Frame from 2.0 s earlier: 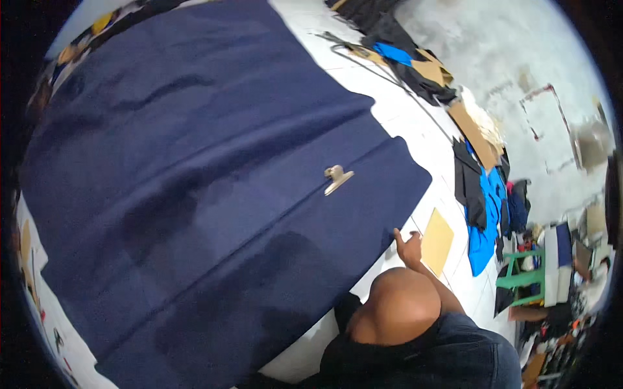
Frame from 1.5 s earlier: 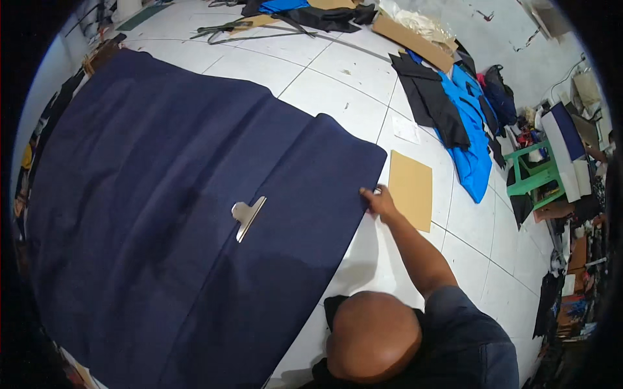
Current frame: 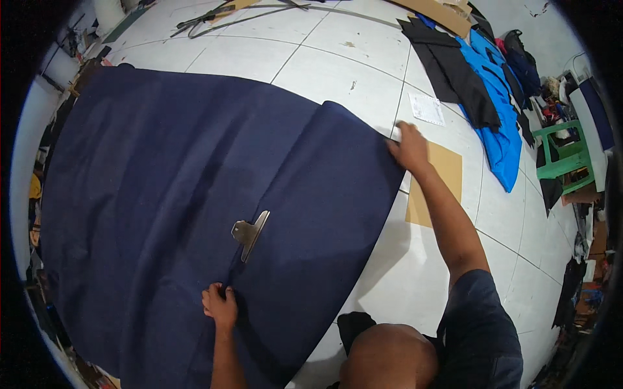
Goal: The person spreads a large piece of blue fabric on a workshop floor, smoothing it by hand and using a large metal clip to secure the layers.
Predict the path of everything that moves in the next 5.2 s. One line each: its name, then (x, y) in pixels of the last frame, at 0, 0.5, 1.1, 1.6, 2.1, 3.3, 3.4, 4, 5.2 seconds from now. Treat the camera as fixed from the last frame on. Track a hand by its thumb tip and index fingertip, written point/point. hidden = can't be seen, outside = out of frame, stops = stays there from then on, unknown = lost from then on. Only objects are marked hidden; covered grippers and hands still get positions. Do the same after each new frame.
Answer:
large navy blue fabric: (190, 209) (191, 209) (188, 216) (191, 220) (191, 220) (191, 220) (191, 220) (191, 220) (201, 218)
tan rectangular cardboard template: (438, 187) (438, 187) (438, 187) (438, 187) (441, 202) (340, 178) (339, 176) (333, 176) (452, 224)
left hand: (228, 288)/(218, 282) (239, 295)/(224, 291) (238, 290)/(225, 280) (237, 289)/(223, 280) (239, 286)/(225, 277) (243, 288)/(229, 279) (243, 287)/(230, 278) (240, 289)/(226, 279) (241, 264)/(236, 260)
right hand: (388, 138)/(397, 124) (302, 126)/(312, 107) (304, 123)/(315, 105) (366, 132)/(382, 120) (448, 193)/(460, 205) (344, 142)/(341, 130) (344, 141)/(342, 130) (340, 143)/(337, 129) (398, 137)/(404, 138)

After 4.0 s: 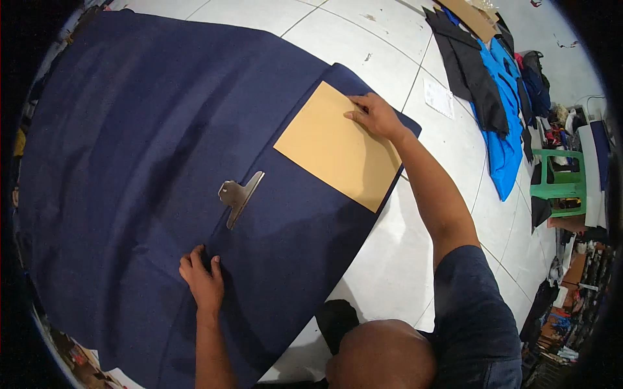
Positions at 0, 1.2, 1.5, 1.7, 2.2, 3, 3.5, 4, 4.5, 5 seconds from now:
large navy blue fabric: (180, 175) (182, 171) (180, 172) (184, 172) (187, 170) (158, 189) (152, 246) (149, 238) (142, 248) (144, 250)
tan rectangular cardboard template: (339, 145) (452, 226) stops
left hand: (214, 257)/(201, 244) (219, 229)/(214, 224) (218, 227)/(213, 224) (218, 227)/(213, 225) (225, 229)/(219, 227) (173, 379)/(164, 372) outside/(214, 384) outside/(219, 388) outside outside
right hand: (349, 113)/(348, 97) (411, 120)/(414, 124) (405, 123)/(421, 128) (406, 124)/(423, 131) (412, 126)/(423, 129) (370, 191)/(372, 192) (352, 170)/(346, 169) (358, 159)/(368, 141) (269, 197)/(245, 176) (205, 240)/(197, 237)

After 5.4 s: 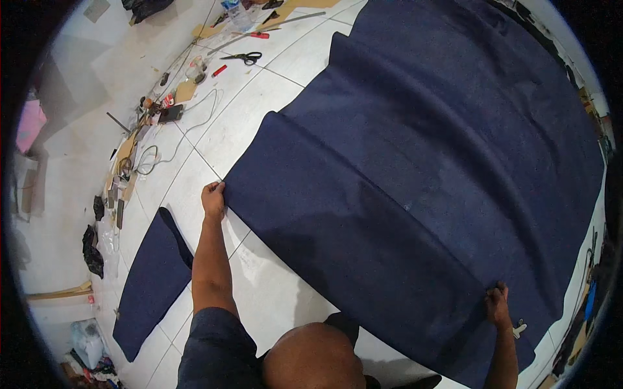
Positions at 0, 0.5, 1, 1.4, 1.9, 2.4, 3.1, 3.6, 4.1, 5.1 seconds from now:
large navy blue fabric: (433, 156) (456, 198) (456, 198) (456, 198) (456, 198) (456, 198) (456, 198) (458, 196) (449, 198) (475, 153)
large metal clip: (519, 329) (519, 329) (519, 329) (519, 329) (518, 325) (479, 387) (461, 377) (459, 379) outside (543, 291)
left hand: (226, 177)/(221, 178) (354, 246)/(361, 219) (387, 302)/(415, 266) (383, 301)/(408, 258) (386, 301)/(403, 258) (383, 301)/(412, 265) (387, 300)/(417, 265) (324, 262)/(313, 244) (269, 267)/(266, 265) (409, 243)/(411, 212)
right hand: (489, 297)/(491, 292) (502, 331)/(510, 311) (450, 346)/(469, 334) (514, 342)/(520, 344) (528, 305)/(523, 310) (490, 382)/(477, 385) (454, 386)/(448, 384) (472, 380)/(463, 378) outside (487, 312)/(505, 303)

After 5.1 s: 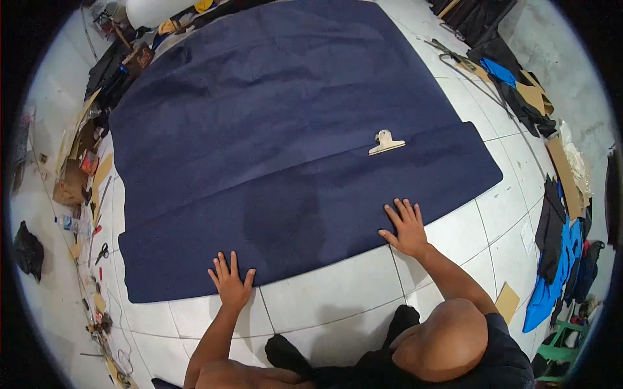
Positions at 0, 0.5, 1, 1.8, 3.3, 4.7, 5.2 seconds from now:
large navy blue fabric: (282, 136) (304, 136) (274, 158) (242, 203) (274, 207) (351, 154) (360, 152)
left hand: (252, 269)/(231, 251) (189, 282)/(188, 285) (199, 314)/(202, 309) (152, 334)/(154, 334) (159, 338)/(163, 338) (287, 222)/(285, 212) (290, 229)/(287, 222)
right hand: (382, 229)/(390, 203) (432, 208)/(437, 214) (461, 234)/(457, 231) (377, 188)/(365, 170) (390, 186)/(385, 174) (500, 206)/(498, 216) (502, 215)/(500, 227)

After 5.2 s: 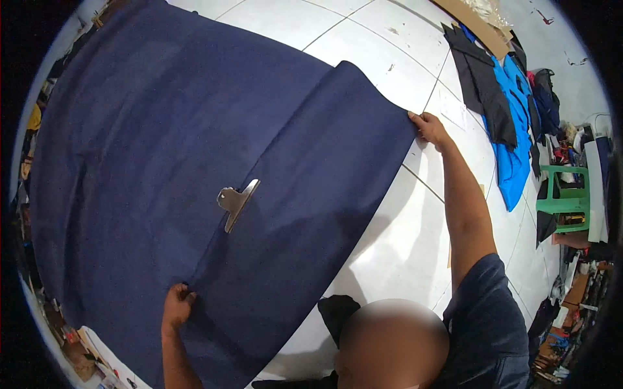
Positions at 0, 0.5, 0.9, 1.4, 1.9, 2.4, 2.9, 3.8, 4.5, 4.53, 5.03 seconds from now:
large navy blue fabric: (195, 165) (184, 172) (182, 170) (187, 171) (188, 171) (191, 210) (165, 249) (163, 289) (171, 298) (170, 298) (153, 214)
left hand: (193, 294)/(188, 288) (196, 301)/(187, 293) (196, 304)/(178, 297) (202, 302)/(179, 296) (202, 301)/(179, 294) (197, 340)/(176, 326) (231, 386)/(243, 376) outside outside outside outside
right hand: (408, 111)/(414, 123) (404, 118)/(417, 130) (355, 107)/(367, 91) (336, 95)/(350, 78) (404, 125)/(419, 130) (378, 154)/(396, 147) (357, 191)/(357, 184) (299, 175)/(282, 154) (236, 212)/(230, 205) (236, 214)/(230, 207) (245, 246)/(221, 228)

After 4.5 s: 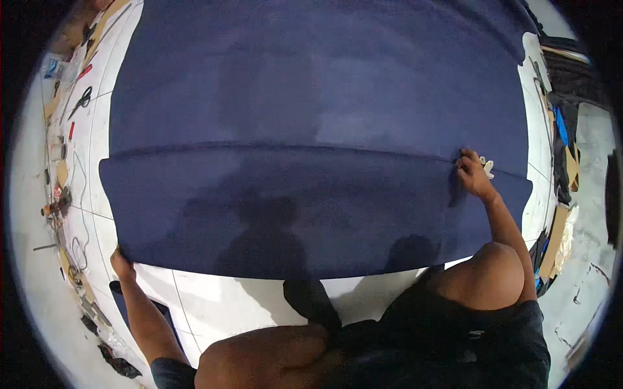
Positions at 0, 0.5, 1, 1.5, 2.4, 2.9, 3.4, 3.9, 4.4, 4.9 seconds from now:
large navy blue fabric: (321, 107) (445, 90) (445, 90) (445, 90) (445, 90) (413, 94) (417, 104) (396, 54) (390, 37) (400, 37)
large metal clip: (487, 167) (487, 167) (467, 171) (503, 178) (468, 252) (461, 247) (480, 278) (498, 116) stops
left hand: (117, 239)/(124, 237) (165, 201)/(147, 186) (273, 216)/(258, 171) (271, 216)/(253, 166) (270, 213)/(261, 167) (184, 238)/(177, 241) (191, 278)/(196, 274) (225, 133)/(201, 118) (281, 156)/(261, 127) (174, 156)/(181, 152)
right hand: (460, 167)/(460, 159) (455, 187)/(465, 165) (465, 149)/(469, 148) (516, 177)/(508, 177) (463, 260)/(454, 262) (480, 248)/(471, 248) (500, 264)/(497, 260) (493, 183)/(505, 174) (448, 177)/(455, 161) (484, 183)/(474, 184)

